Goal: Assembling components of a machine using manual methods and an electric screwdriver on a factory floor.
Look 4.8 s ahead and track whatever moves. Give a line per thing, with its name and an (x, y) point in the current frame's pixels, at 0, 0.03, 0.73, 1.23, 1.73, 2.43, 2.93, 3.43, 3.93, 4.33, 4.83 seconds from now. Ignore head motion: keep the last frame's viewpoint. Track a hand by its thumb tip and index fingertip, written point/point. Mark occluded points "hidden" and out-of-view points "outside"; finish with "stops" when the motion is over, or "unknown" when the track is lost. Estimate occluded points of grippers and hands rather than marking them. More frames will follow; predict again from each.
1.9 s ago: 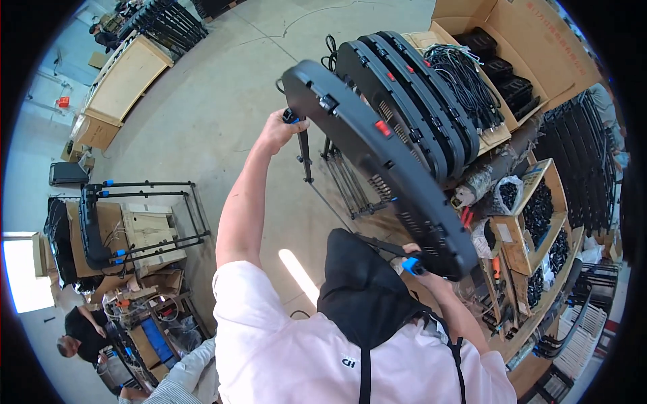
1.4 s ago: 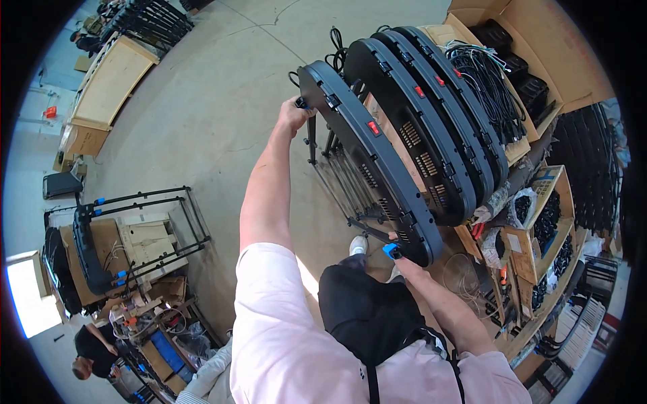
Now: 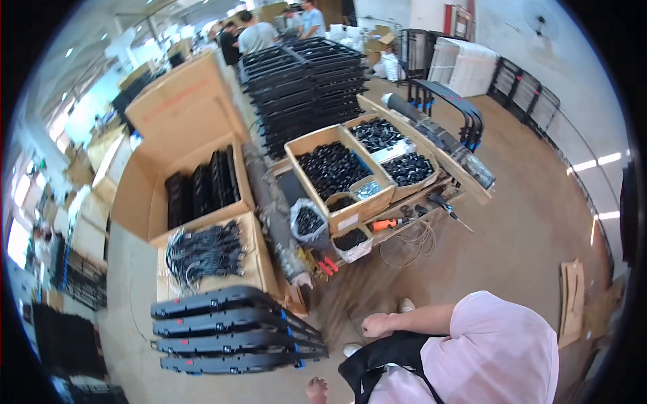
black tube frame with blue clips and narrow top: (453, 95) (453, 95) (453, 95) (453, 95) (457, 106) (498, 134) (511, 182) (515, 157) (416, 127) (350, 120) (358, 137)
left hand: (320, 380)/(322, 378) (317, 376)/(320, 375) (371, 275)/(369, 276) (378, 261)/(371, 267) (403, 256)/(400, 260) (495, 155)/(492, 157) (526, 167)/(526, 177) (518, 156)/(513, 160) (348, 173)/(349, 181) (279, 246)/(284, 256) (274, 248)/(264, 252)
right hand: (366, 335)/(367, 334) (369, 332)/(369, 331) (467, 278)/(465, 282) (502, 194)/(503, 198) (474, 115)/(474, 120) (510, 151)/(509, 160) (505, 251)/(493, 248) (503, 208)/(494, 208) (542, 156)/(536, 155) (481, 152)/(479, 154) (457, 186)/(454, 185)

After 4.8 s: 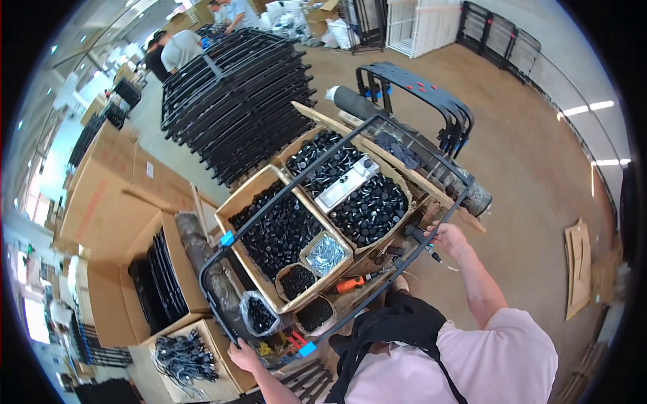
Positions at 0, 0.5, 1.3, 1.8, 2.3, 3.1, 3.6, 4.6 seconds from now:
black tube frame with blue clips and narrow top: (295, 182) (291, 179) (312, 166) stops
black corded electric drill: (420, 238) (403, 239) (488, 210) (480, 183) (476, 187) (487, 186) (429, 132) (372, 97)
left hand: (240, 340)/(233, 342) (233, 341)/(228, 345) (460, 169)/(460, 167) (492, 159)/(493, 162) (491, 168)/(491, 170) (496, 166)/(496, 169) (433, 107)/(435, 110) (368, 74)/(374, 79)
right hand: (439, 226)/(435, 222) (408, 240)/(415, 231) (498, 208)/(500, 211) (494, 184)/(497, 191) (489, 190)/(490, 185) (492, 194)/(493, 196) (436, 134)/(441, 140) (381, 96)/(383, 101)

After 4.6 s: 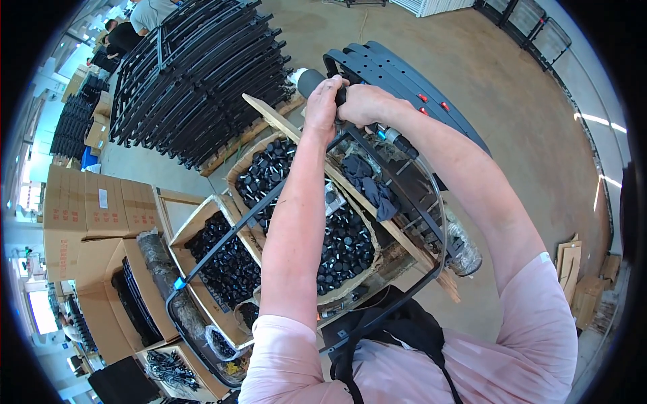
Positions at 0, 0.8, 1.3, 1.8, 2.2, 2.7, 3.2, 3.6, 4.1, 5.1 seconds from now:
black corded electric drill: (346, 101) (355, 104) (252, 175) (207, 219) (211, 216) (211, 216) (213, 215) (207, 218) (309, 334) (335, 377)
left hand: (334, 76)/(346, 83) (342, 77)/(350, 82) (231, 153)/(245, 152) (187, 201)/(200, 200) (195, 198)/(206, 198) (192, 201)/(203, 198) (193, 199)/(204, 197) (188, 201)/(200, 201) (300, 326)/(307, 320) (331, 371)/(334, 366)
right hand: (353, 117)/(356, 122) (352, 119)/(355, 121) (251, 190)/(268, 189) (210, 234)/(225, 232) (214, 232)/(230, 229) (214, 231)/(232, 226) (219, 230)/(223, 229) (213, 235)/(218, 231) (312, 346)/(334, 335) (338, 387)/(355, 376)

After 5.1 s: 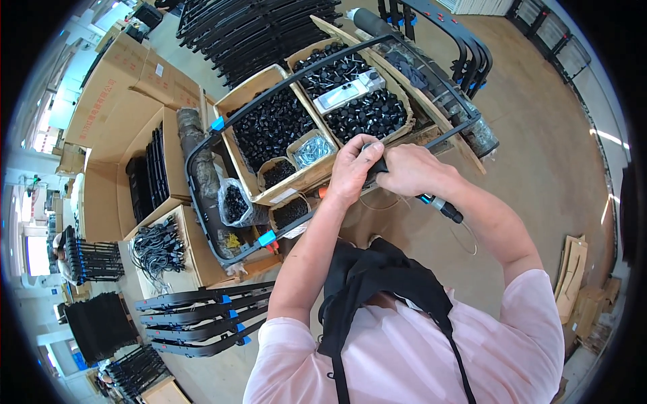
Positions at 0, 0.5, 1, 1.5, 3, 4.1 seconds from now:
black corded electric drill: (380, 166) (377, 172) (378, 174) (377, 171) (239, 164) (236, 159)
left hand: (379, 146)/(381, 148) (376, 155)/(377, 153) (376, 157)/(377, 158) (378, 152)/(379, 153) (234, 154)/(240, 166) (234, 149)/(232, 162)
right hand: (384, 178)/(401, 177) (381, 184)/(392, 179) (382, 187)/(389, 184) (380, 185)/(391, 182) (251, 175)/(244, 155) (247, 173)/(242, 156)

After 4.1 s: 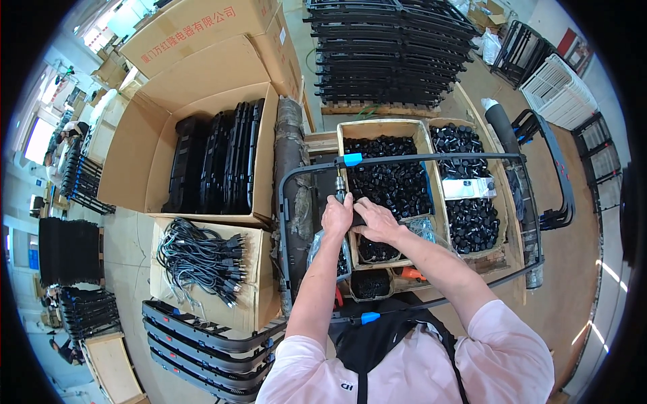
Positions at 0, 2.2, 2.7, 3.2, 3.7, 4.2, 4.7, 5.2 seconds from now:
black corded electric drill: (347, 206) (361, 206) (362, 202) (368, 203) (368, 208) (374, 221) stops
left hand: (350, 194)/(334, 202) (364, 197)/(346, 202) (366, 192)/(346, 198) (369, 193)/(351, 196) (370, 197)/(352, 200) (375, 210)/(360, 212) stops
right hand: (356, 230)/(357, 208) (373, 229)/(375, 200) (374, 225)/(373, 198) (376, 226)/(372, 205) (378, 230)/(373, 208) (382, 242)/(380, 216) (384, 245)/(382, 222) (384, 246)/(381, 223)

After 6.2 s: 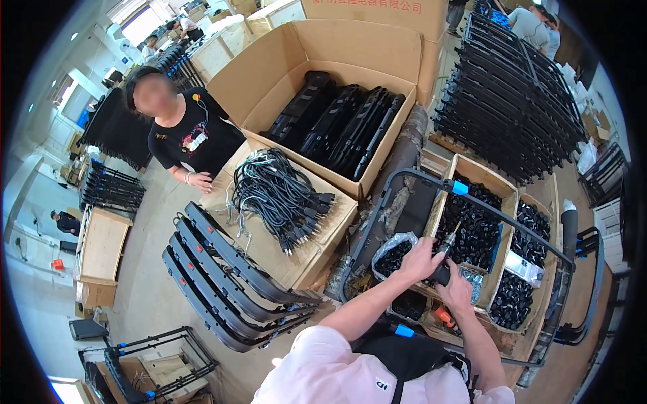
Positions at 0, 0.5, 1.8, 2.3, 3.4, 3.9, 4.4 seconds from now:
black corded electric drill: (441, 265) (455, 296) (476, 326) (465, 329) (394, 343) (364, 374) (367, 360)
left hand: (441, 254)/(431, 242) (305, 361)/(303, 363) (352, 347)/(349, 350) (343, 387)/(340, 389) (402, 341)/(399, 342) (375, 359)/(373, 362) (376, 345)/(374, 345)
right hand: (440, 286)/(452, 261) (452, 313)/(468, 290) (472, 345)/(487, 320) (464, 348)/(477, 322) (393, 373)/(404, 350) (371, 389)/(378, 371) (367, 377)/(380, 359)

